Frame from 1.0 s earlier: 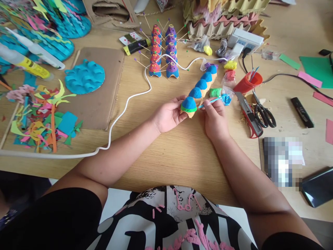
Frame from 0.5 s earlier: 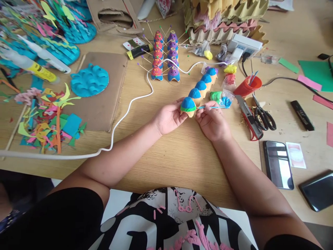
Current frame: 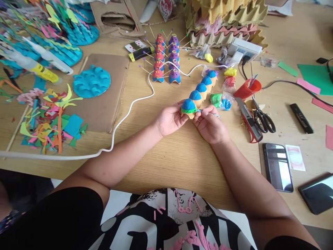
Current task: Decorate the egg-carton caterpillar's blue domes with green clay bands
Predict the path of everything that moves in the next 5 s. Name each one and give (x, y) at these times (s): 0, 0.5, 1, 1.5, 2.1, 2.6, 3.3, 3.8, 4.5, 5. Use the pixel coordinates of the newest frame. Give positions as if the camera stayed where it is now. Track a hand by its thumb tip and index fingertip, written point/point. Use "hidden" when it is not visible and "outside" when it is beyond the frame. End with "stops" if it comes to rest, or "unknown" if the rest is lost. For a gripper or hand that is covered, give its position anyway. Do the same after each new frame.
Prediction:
thin blue sculpting tool: (209, 113) (208, 113) (207, 114) (208, 113) (207, 114) (208, 117) (208, 122) (208, 122) (207, 113) (208, 113)
right hand: (203, 110)/(207, 113) (201, 111)/(205, 113) (199, 111)/(202, 114) (201, 111)/(204, 114) (198, 112)/(202, 114) (196, 113)/(200, 115) (195, 116)/(198, 118) (197, 115)/(199, 118) (199, 109)/(200, 114) (200, 110)/(201, 116)

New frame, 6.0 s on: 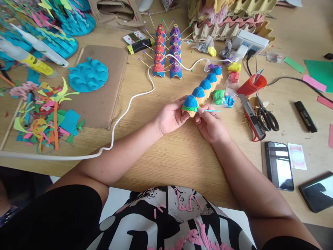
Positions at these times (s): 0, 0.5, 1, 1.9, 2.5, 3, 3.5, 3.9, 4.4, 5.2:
right hand: (199, 108)/(201, 114) (197, 108)/(201, 114) (199, 108)/(201, 115) (197, 110)/(200, 118) (195, 111)/(200, 118) (204, 108)/(204, 118) (199, 109)/(201, 117) (203, 107)/(204, 114) (207, 104)/(208, 114) (202, 106)/(204, 114)

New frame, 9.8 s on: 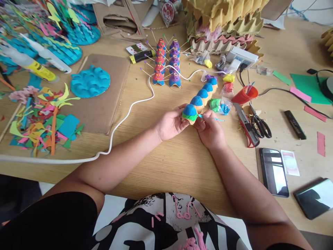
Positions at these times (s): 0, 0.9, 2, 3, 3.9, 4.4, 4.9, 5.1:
thin blue sculpting tool: (211, 118) (209, 116) (219, 121) (201, 124) (218, 122) (211, 133) (214, 135) (211, 135)
small plastic bag of green clay: (215, 104) (215, 104) (215, 104) (215, 104) (216, 104) (206, 117) (202, 119) (202, 119)
right hand: (204, 112)/(206, 121) (203, 112)/(204, 118) (212, 109)/(208, 107) (188, 121)/(194, 105) (216, 112)/(215, 115) (205, 124)/(206, 128) (197, 123)/(201, 130) (194, 125)/(199, 131)

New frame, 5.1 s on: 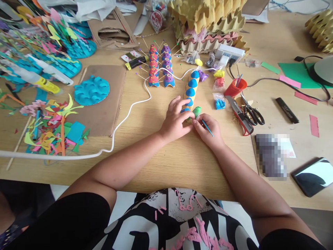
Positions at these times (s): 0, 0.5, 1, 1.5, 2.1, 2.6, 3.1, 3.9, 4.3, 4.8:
thin blue sculpting tool: (207, 127) (208, 128) (205, 129) (203, 132) (210, 137) (205, 129) (208, 124) (201, 129) (202, 128) (208, 123)
small plastic bag of green clay: (196, 112) (195, 111) (195, 111) (197, 112) (199, 119) (196, 121) (200, 118) (195, 119) (195, 120) (203, 113)
left hand: (193, 123)/(191, 119) (194, 121)/(191, 118) (191, 118)/(190, 119) (193, 119)/(191, 119) (190, 118)/(187, 121) (188, 117)/(187, 119) (191, 118)/(189, 113) (192, 120)/(190, 116) (190, 116)/(189, 117) (182, 107)/(182, 106)
right hand: (190, 119)/(196, 125) (195, 118)/(195, 124) (193, 120)/(194, 124) (196, 122)/(196, 127) (199, 121)/(200, 127) (188, 130)/(192, 117) (192, 125)/(197, 111) (196, 125)/(189, 114) (190, 125)/(189, 113) (198, 117)/(201, 106)

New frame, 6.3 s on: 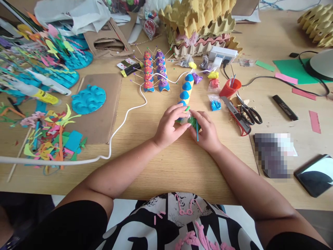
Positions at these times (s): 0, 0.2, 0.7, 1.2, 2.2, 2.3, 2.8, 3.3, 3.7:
thin blue sculpting tool: (197, 131) (197, 130) (203, 131) (202, 131) (200, 132) (202, 131) (206, 129) (202, 131) (203, 132)
left hand: (188, 124)/(189, 110) (189, 125)/(191, 115) (187, 122)/(183, 105) (184, 121)/(186, 111) (188, 127)/(191, 114) (187, 127)/(189, 113) (186, 125)/(186, 111) (188, 126)/(187, 108) (187, 127)/(189, 111)

